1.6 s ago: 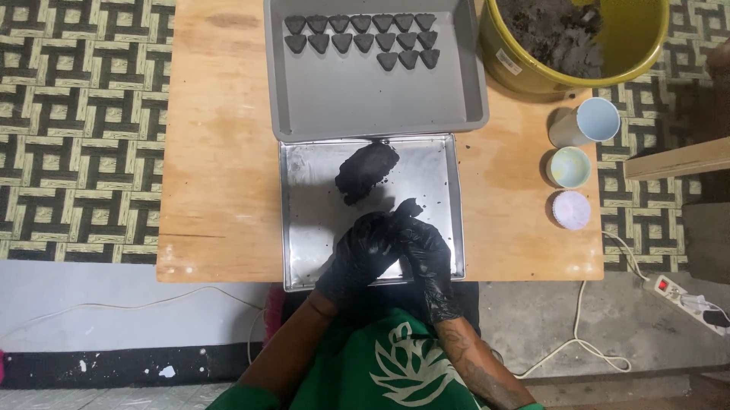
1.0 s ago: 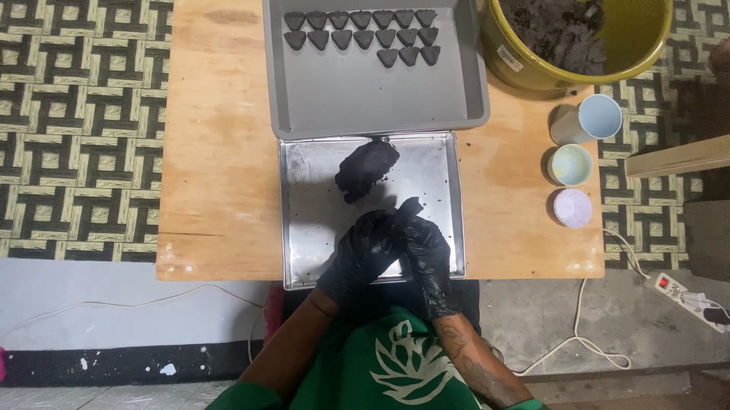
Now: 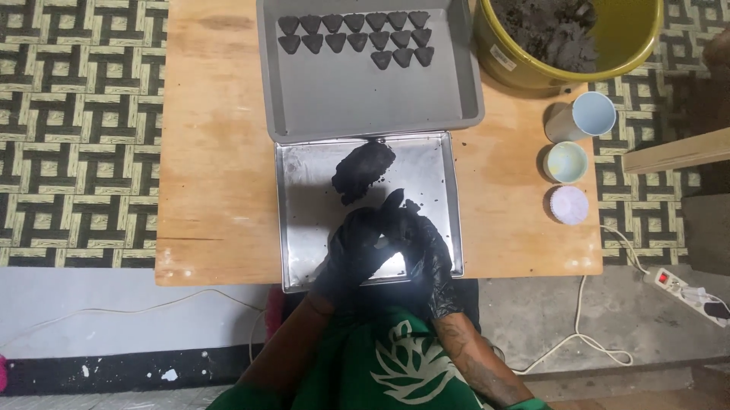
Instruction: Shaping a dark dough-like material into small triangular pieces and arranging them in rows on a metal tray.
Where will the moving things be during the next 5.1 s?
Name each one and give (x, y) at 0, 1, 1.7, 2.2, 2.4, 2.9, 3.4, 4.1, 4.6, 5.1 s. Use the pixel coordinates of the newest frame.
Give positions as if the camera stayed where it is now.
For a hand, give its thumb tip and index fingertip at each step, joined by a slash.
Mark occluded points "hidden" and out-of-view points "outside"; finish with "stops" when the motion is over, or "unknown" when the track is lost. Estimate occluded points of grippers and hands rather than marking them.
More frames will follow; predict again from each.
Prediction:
triangular metal mold: (382, 238) (359, 227) stops
left hand: (409, 231)/(396, 200) (372, 233)/(365, 205) stops
right hand: (390, 236)/(403, 211) (360, 68)/(350, 51) (345, 82)/(370, 75) (346, 70)/(362, 86) (342, 67)/(360, 78) (344, 67)/(363, 90) (346, 69)/(364, 88) (343, 66)/(369, 86) stops

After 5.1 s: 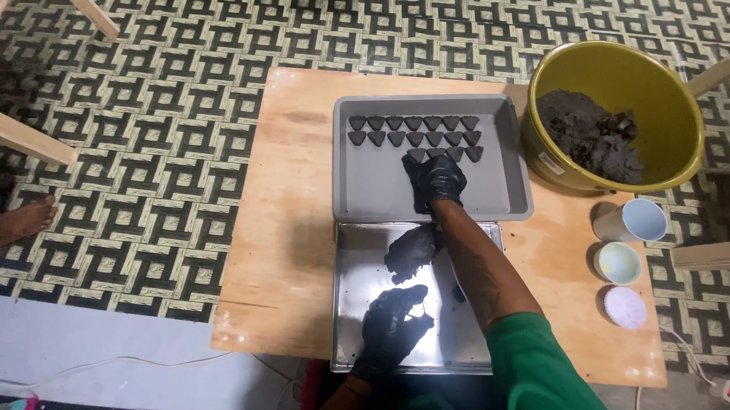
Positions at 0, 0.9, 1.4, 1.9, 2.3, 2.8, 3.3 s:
triangular metal mold: (416, 311) (416, 311) (416, 312) (409, 307) (389, 308) (406, 312) (409, 313)
small scrap of dark dough: (459, 294) (459, 294) (459, 294) (458, 291) (457, 289) (448, 296) (438, 303)
left hand: (427, 317)/(423, 292) (425, 320)/(424, 294) (425, 320)/(423, 293) (422, 315)/(413, 294) (408, 311)/(391, 294) (427, 331)/(404, 299) (407, 321)/(402, 298)
right hand: (403, 157)/(424, 173) (414, 164)/(427, 177) (428, 185)/(430, 190) (454, 314)/(454, 286) (450, 303)/(449, 289) (462, 300)/(458, 289) (439, 306)/(439, 300)

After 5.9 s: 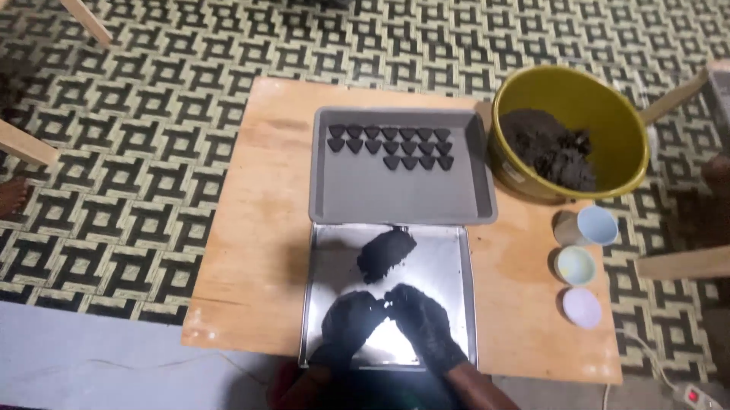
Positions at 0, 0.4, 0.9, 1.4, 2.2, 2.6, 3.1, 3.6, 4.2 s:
left hand: (385, 307)/(372, 314) (388, 310)/(381, 313) (381, 315)/(376, 313) (382, 317)/(378, 314) (387, 315)/(386, 310) (390, 317)/(388, 311) (391, 316)/(392, 311) (393, 316)/(390, 302) (398, 326)/(393, 315)
right hand: (412, 293)/(400, 287) (404, 298)/(407, 284) (391, 306)/(386, 301) (381, 296)/(388, 282) (401, 257)/(411, 243) (405, 250)/(416, 255) (428, 267)/(423, 260) (436, 272)/(420, 264) (422, 293)/(418, 274)

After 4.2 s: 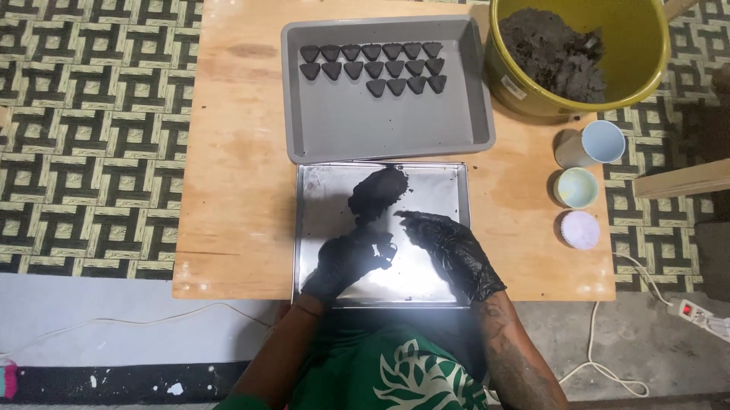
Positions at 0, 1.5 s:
right hand: (416, 226)/(411, 207) (414, 233)/(410, 225)

